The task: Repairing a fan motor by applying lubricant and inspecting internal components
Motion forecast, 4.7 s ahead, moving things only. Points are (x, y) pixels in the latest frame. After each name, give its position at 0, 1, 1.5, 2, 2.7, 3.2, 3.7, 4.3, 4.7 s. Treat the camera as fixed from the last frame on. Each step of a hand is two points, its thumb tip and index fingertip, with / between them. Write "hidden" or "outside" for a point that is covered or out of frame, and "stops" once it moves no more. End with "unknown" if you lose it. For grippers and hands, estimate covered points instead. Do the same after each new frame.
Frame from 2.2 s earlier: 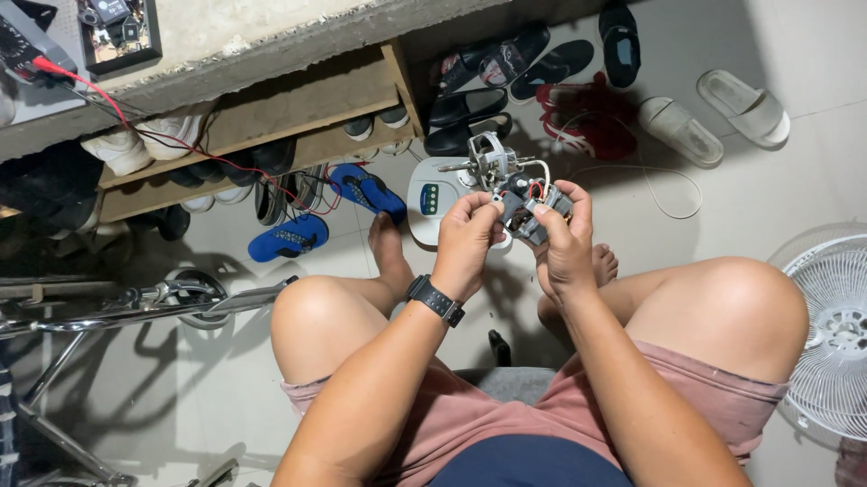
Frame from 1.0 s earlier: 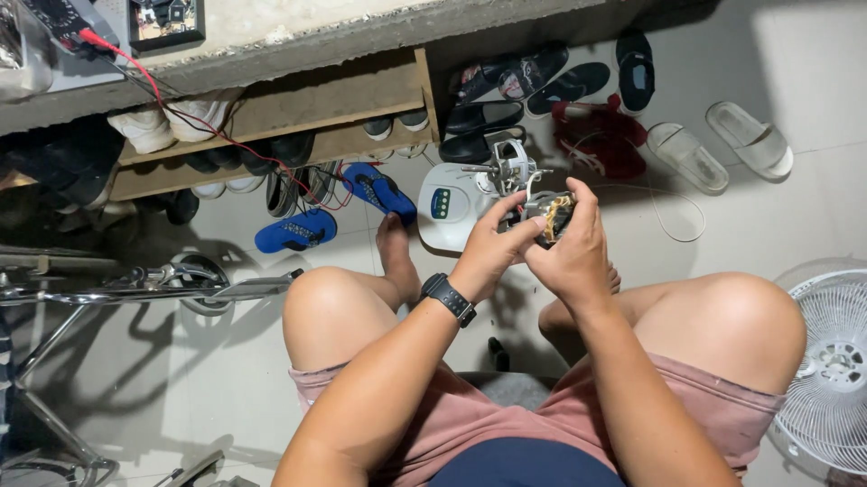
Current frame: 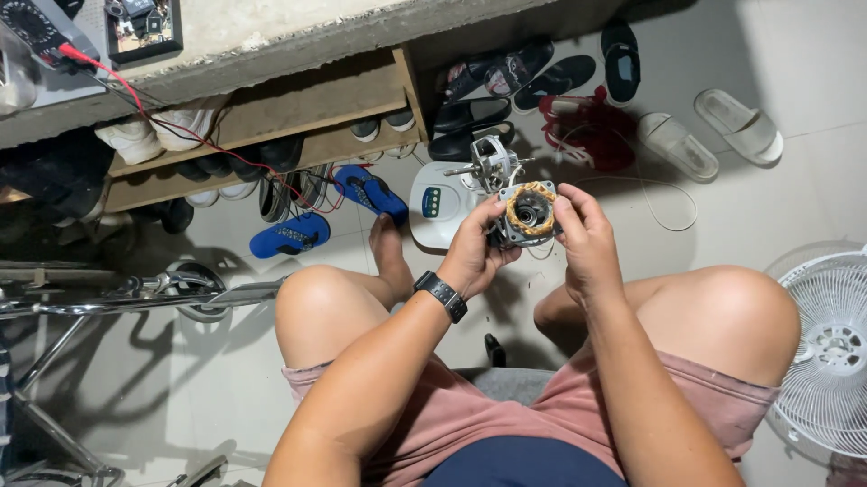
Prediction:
fan motor stator with copper windings and rear housing: (528, 214) (547, 217) (569, 207) (573, 205) (559, 203) (567, 203) (586, 197) (589, 199) (593, 199)
left hand: (501, 197)/(510, 190) (521, 204)/(530, 201) (535, 208)/(539, 198) (536, 208)/(537, 199) (539, 200)/(530, 190) (545, 214)/(536, 184) (552, 238)/(550, 214) (562, 237)/(563, 214) (579, 237)/(577, 221)
right hand: (561, 200)/(564, 187) (573, 209)/(565, 193) (602, 197)/(580, 189) (603, 199)/(591, 186) (576, 206)/(581, 181) (584, 212)/(588, 176) (623, 195)/(586, 190) (641, 185)/(585, 185) (641, 201)/(598, 184)

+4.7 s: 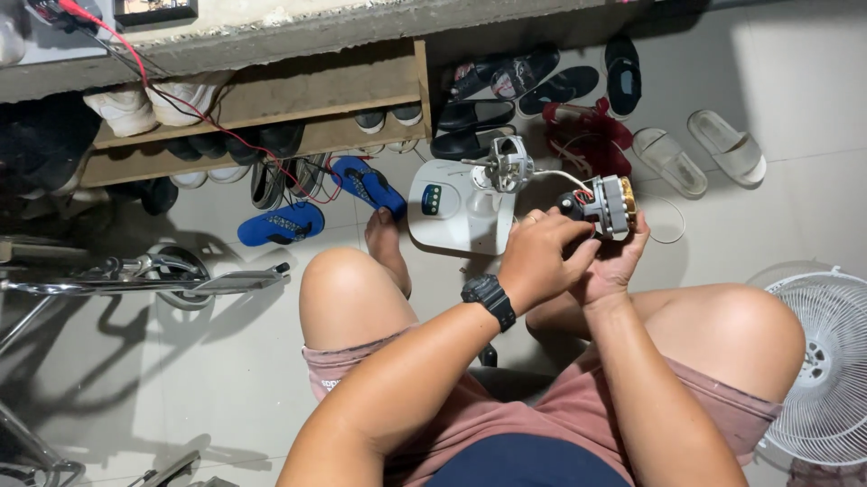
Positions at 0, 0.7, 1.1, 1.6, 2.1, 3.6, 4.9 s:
fan motor stator with copper windings and rear housing: (604, 208) (603, 211) (607, 212) (601, 211) (585, 215) (586, 213) (577, 217)
left hand: (593, 245)/(590, 229) (592, 235)/(586, 234) (592, 236)/(588, 233) (560, 205)/(565, 200) (548, 215)/(549, 213) (555, 219)/(563, 201) (545, 215)/(555, 203)
right hand: (649, 213)/(606, 194) (644, 209)/(595, 194) (645, 218)/(608, 195) (639, 212)/(587, 195) (624, 209)/(571, 199) (625, 205)/(569, 200) (616, 207)/(557, 205)

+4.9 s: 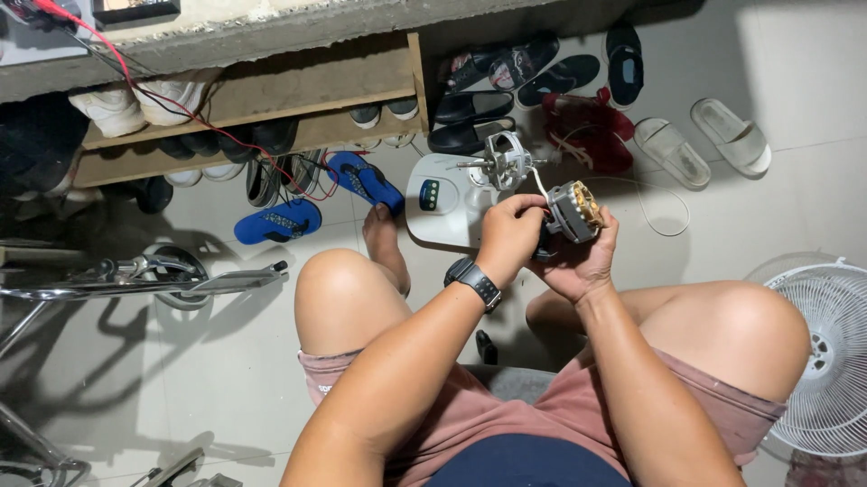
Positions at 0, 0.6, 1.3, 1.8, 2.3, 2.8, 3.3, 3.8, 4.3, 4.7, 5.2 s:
left hand: (538, 214)/(548, 201) (530, 211)/(542, 207) (531, 206)/(537, 209) (538, 216)/(540, 214) (537, 204)/(547, 201) (528, 205)/(530, 209) (537, 215)/(536, 216) (542, 205)/(544, 199) (534, 211)/(529, 207) (539, 220)/(541, 217) (542, 217)/(547, 204)

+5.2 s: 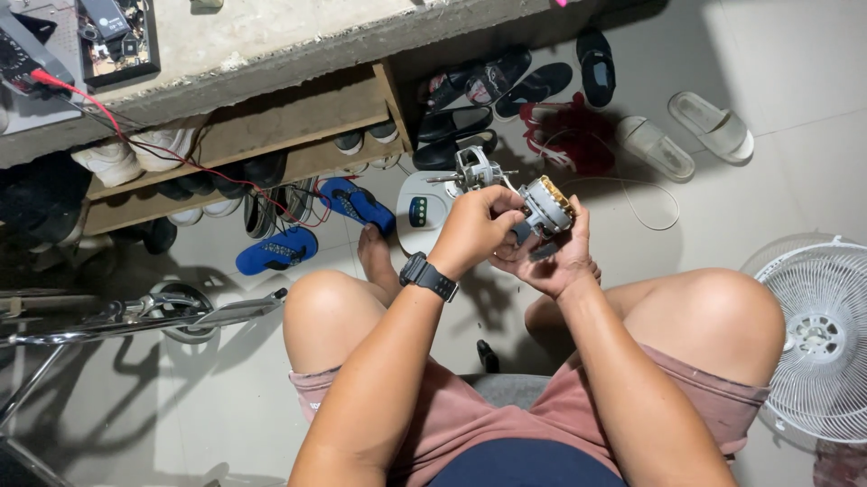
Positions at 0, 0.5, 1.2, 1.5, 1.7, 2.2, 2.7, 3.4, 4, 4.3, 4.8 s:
fan motor stator with copper windings and rear housing: (545, 210) (537, 212) (535, 209) (532, 211) (540, 207) (546, 205) (539, 207) (540, 224) (537, 207) (530, 207) (520, 203)
left hand: (518, 222)/(522, 209) (503, 208)/(509, 204) (505, 208)/(507, 200) (499, 211)/(502, 205) (507, 210)/(509, 203) (465, 175)/(454, 167) (494, 204)/(480, 135) (465, 203)/(480, 154) (463, 201)/(485, 146) (464, 201)/(482, 144) (461, 212)/(479, 141)
right hand: (581, 193)/(520, 204) (575, 192)/(513, 212) (574, 193)/(512, 210) (573, 194)/(512, 216) (577, 192)/(515, 210) (582, 186)/(524, 204) (574, 182)/(520, 212) (551, 201)/(539, 227) (536, 202)/(551, 204) (529, 201)/(549, 202) (506, 204)/(542, 198)

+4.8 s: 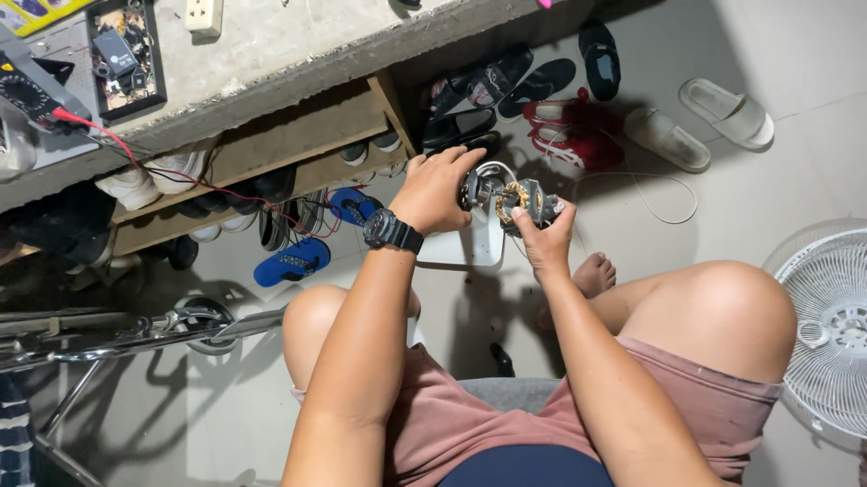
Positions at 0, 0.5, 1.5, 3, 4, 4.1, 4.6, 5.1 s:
fan motor stator with copper windings and rear housing: (527, 206) (529, 196) (536, 197) (542, 183) stops
metal front motor housing with rotor shaft: (473, 189) (469, 183) (465, 185) (471, 185) (501, 176) (495, 177) (460, 182) (473, 184)
left hand: (465, 220)/(480, 149) (449, 196)/(458, 147) (447, 196)/(439, 201) (449, 190)/(448, 192) (509, 161)/(502, 165) (501, 140)/(497, 145) (421, 158)/(412, 130) (481, 218)/(464, 139)
right hand: (513, 208)/(550, 200) (512, 200)/(554, 189) (521, 198)/(561, 190) (522, 192)/(570, 172) stops

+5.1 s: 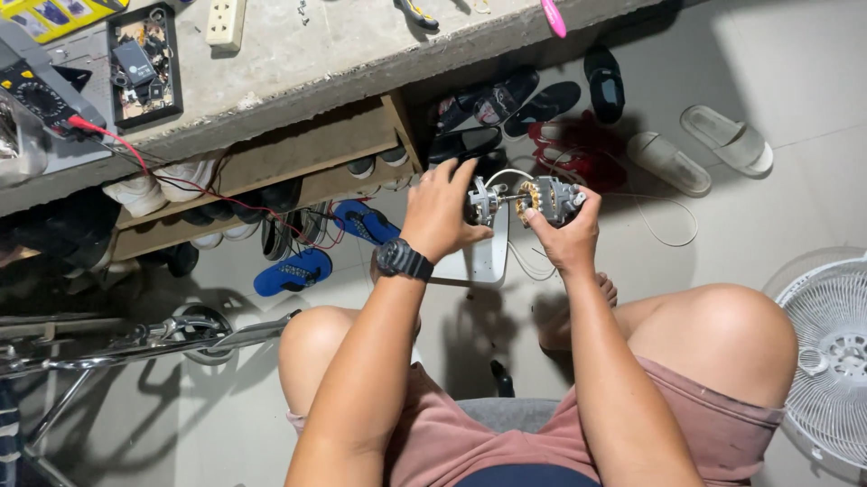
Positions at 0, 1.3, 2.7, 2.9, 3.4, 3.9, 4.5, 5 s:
fan motor stator with copper windings and rear housing: (547, 202) (549, 199) (539, 196) (536, 196) (529, 199) (521, 197) (515, 197) (507, 204)
metal front motor housing with rotor shaft: (480, 202) (503, 198) (485, 204) stops
left hand: (487, 235)/(471, 158) (500, 210)/(495, 197) (474, 236)/(462, 180) stops
right hand: (525, 212)/(574, 189) (527, 210)/(575, 188) (512, 210)/(561, 183) (512, 210)/(562, 182) (501, 215)/(552, 182) (513, 203)/(545, 171) (533, 182)/(534, 174) (516, 187)/(523, 178)

